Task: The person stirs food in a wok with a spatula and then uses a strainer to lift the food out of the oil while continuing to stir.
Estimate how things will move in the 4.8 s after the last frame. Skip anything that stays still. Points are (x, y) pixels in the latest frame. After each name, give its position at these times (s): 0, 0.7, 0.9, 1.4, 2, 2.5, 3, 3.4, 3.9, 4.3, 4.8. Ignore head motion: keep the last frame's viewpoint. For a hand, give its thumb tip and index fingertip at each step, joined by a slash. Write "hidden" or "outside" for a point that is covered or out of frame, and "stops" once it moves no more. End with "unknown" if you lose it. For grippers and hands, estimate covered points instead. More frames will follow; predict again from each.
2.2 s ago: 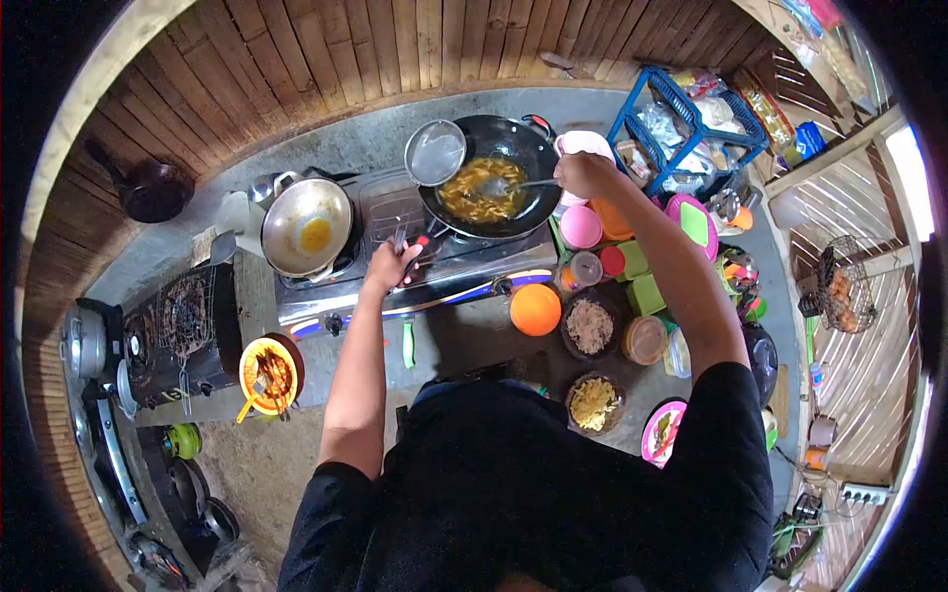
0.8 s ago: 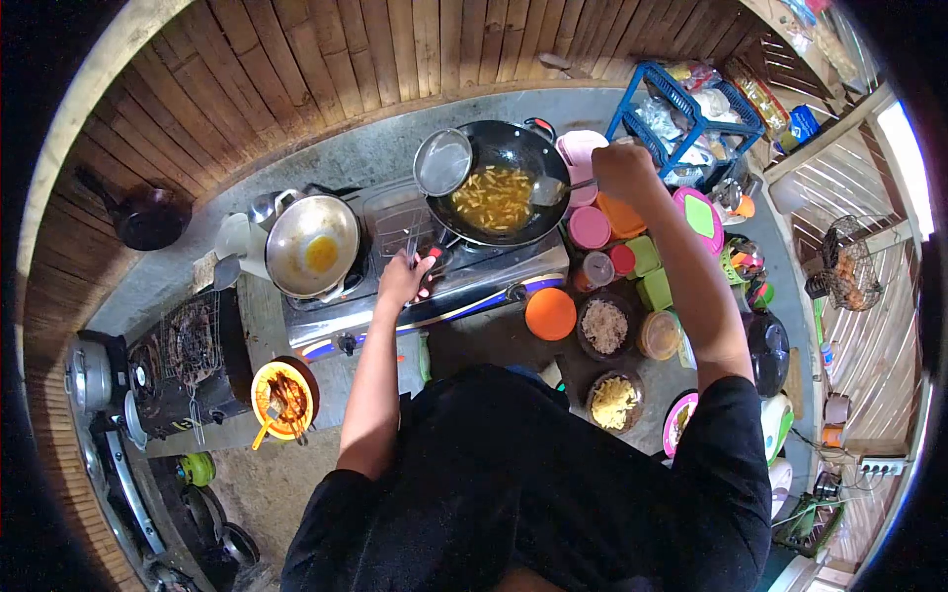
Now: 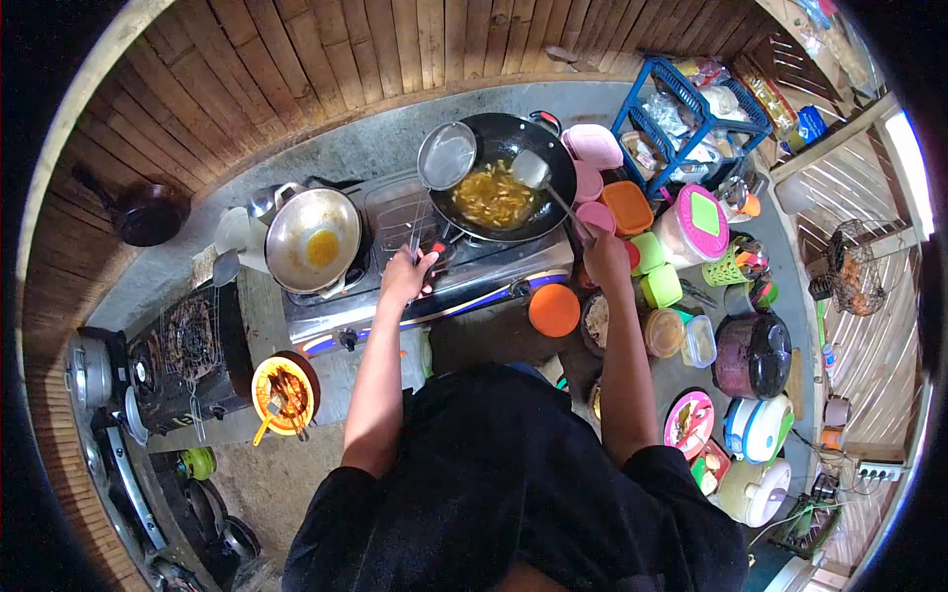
metal spatula: (551, 191) (510, 202) (522, 202) (554, 181) (526, 205) (542, 173) (511, 213) (550, 169) (542, 210) (528, 206) (563, 212)
right hand: (590, 236)/(589, 227) (557, 227)/(552, 219) (581, 231)/(575, 222) (594, 217)/(591, 207) (582, 238)/(577, 228) (581, 208)/(579, 199) (567, 234)/(562, 223) (599, 210)/(594, 199) (597, 230)/(593, 222) (592, 232)/(585, 221) (633, 228)/(615, 213)

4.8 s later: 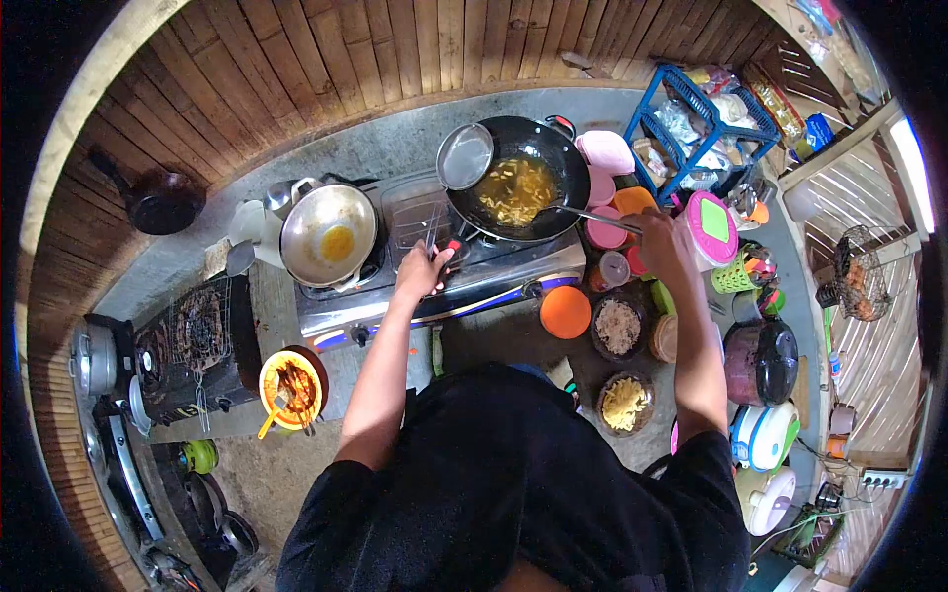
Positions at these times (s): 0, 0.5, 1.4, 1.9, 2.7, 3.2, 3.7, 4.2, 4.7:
metal spatula: (578, 212) (554, 172) (537, 212) (578, 172) (547, 194) (556, 184) (527, 215) (567, 182) (556, 209)
right hand: (645, 228)/(628, 214) (606, 207)/(597, 193) (599, 228)/(590, 222) (626, 208)/(621, 196) (604, 223)/(597, 215) (593, 216)/(590, 206) (579, 238)/(572, 234) (615, 223)/(609, 211) (613, 229)/(610, 222)

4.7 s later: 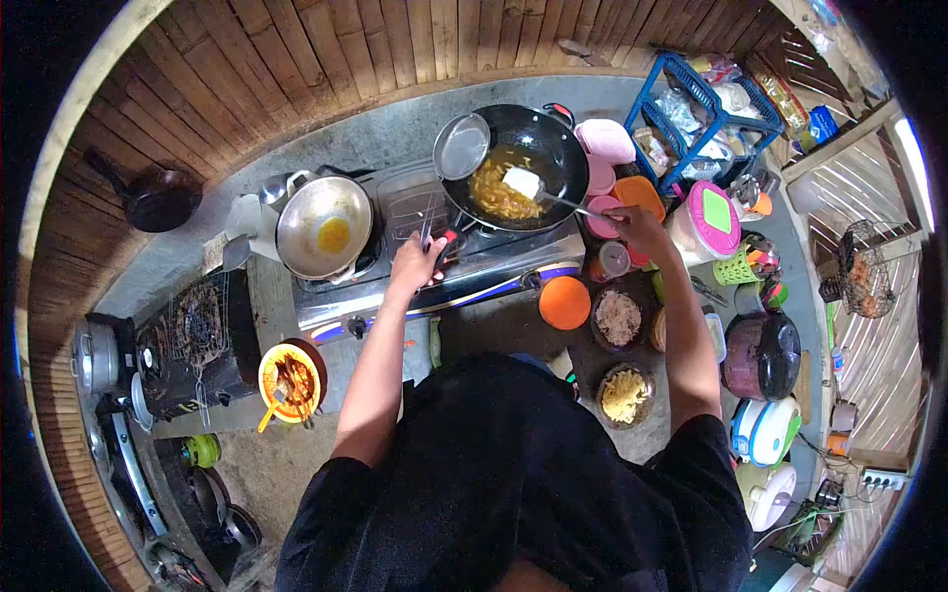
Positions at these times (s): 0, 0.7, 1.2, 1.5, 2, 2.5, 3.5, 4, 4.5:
metal spatula: (554, 198) (534, 199) (545, 180) (549, 154) (542, 154) (544, 159) (560, 172) (533, 208) (544, 207)
wire mesh strainer: (459, 151) (459, 149) (447, 136) (437, 112) (477, 138) (480, 146) (465, 142) (462, 145) (458, 147)
left hand: (445, 235)/(432, 245) (431, 226)/(423, 238) (418, 215)/(412, 227) (405, 197)/(406, 208) (447, 209)/(454, 215) (450, 215)/(455, 224) (439, 214)/(445, 220) stops
right hand: (612, 218)/(609, 212) (598, 215)/(589, 215) (611, 206)/(601, 205) (619, 187)/(608, 184) (588, 199)/(581, 178) (593, 206)/(586, 185) (599, 208)/(598, 196) (590, 229)/(584, 224) (607, 222)/(599, 217)

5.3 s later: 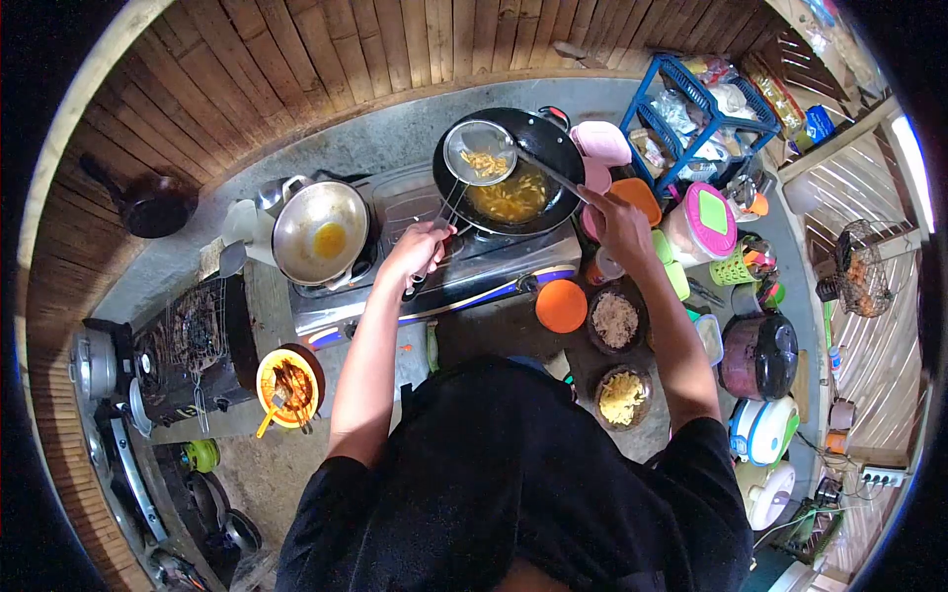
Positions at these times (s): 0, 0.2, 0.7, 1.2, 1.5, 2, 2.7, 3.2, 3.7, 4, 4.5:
metal spatula: (544, 167) (538, 145) (559, 169) (531, 192) (532, 216) (558, 197) (542, 168) (576, 159) (554, 195) (539, 215) (547, 200)
wire mesh strainer: (478, 158) (473, 156) (459, 150) (456, 148) (456, 149) (461, 155) (478, 161) (470, 158) (467, 155) (463, 154) (457, 152)
right hand: (593, 203)/(585, 184) (598, 201)/(592, 183) (598, 201)/(599, 193) (580, 214)/(575, 205) (594, 230)/(586, 226) (624, 212)/(617, 211) (595, 205)/(587, 190) (618, 200)/(617, 190) (612, 216)/(610, 210) (597, 225)/(591, 220) (618, 208)/(610, 205)

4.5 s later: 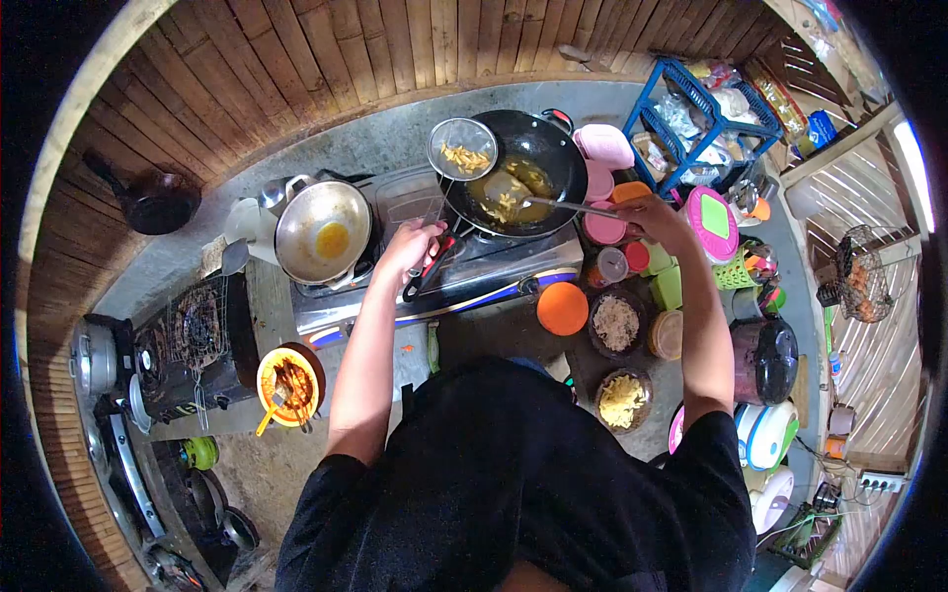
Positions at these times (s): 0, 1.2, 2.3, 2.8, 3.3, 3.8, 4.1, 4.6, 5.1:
metal spatula: (550, 203) (560, 170) (537, 208) (542, 148) (551, 139) (569, 182) (562, 205) (531, 215) (558, 167)
wire mesh strainer: (461, 154) (470, 151) (459, 151) (480, 155) (479, 156) (474, 157) (473, 154) (466, 152) (473, 156)
right hand: (620, 211)/(613, 209) (600, 201)/(599, 195) (604, 219)/(598, 222) (610, 190)/(604, 181) (614, 194)/(608, 177) (625, 209)/(623, 198) (623, 219)/(618, 211) (598, 222)/(590, 221) (632, 193)/(626, 187)

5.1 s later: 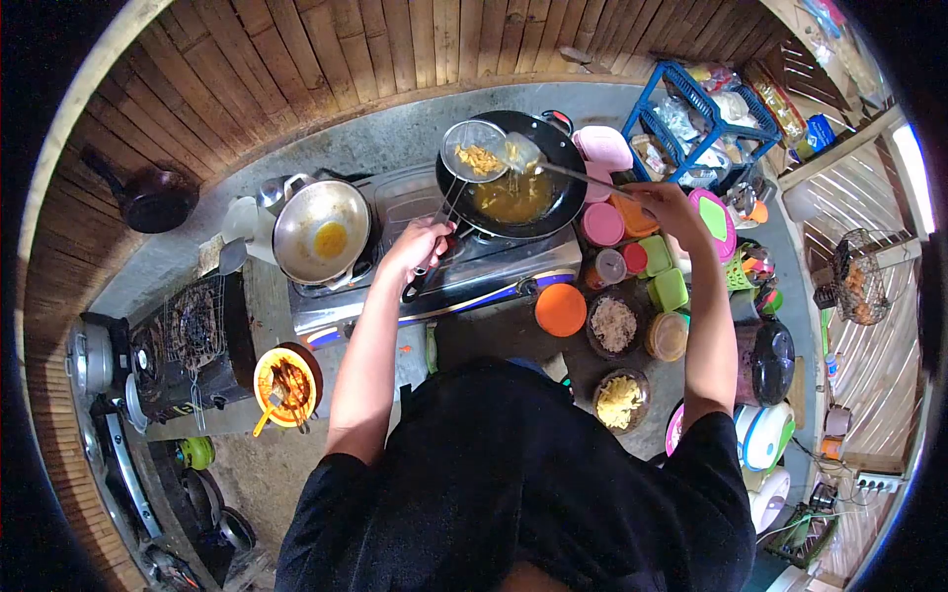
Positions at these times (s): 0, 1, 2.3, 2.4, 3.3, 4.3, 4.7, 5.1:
metal spatula: (558, 169) (570, 175) (553, 202) (562, 188) (558, 191) (525, 201) stops
right hand: (632, 195)/(626, 189) (609, 210)/(609, 202) (620, 222)/(613, 219) (634, 213)/(628, 207) (592, 233)/(594, 221) (525, 293)/(534, 283) (528, 285)/(538, 286) (543, 223)/(542, 231)

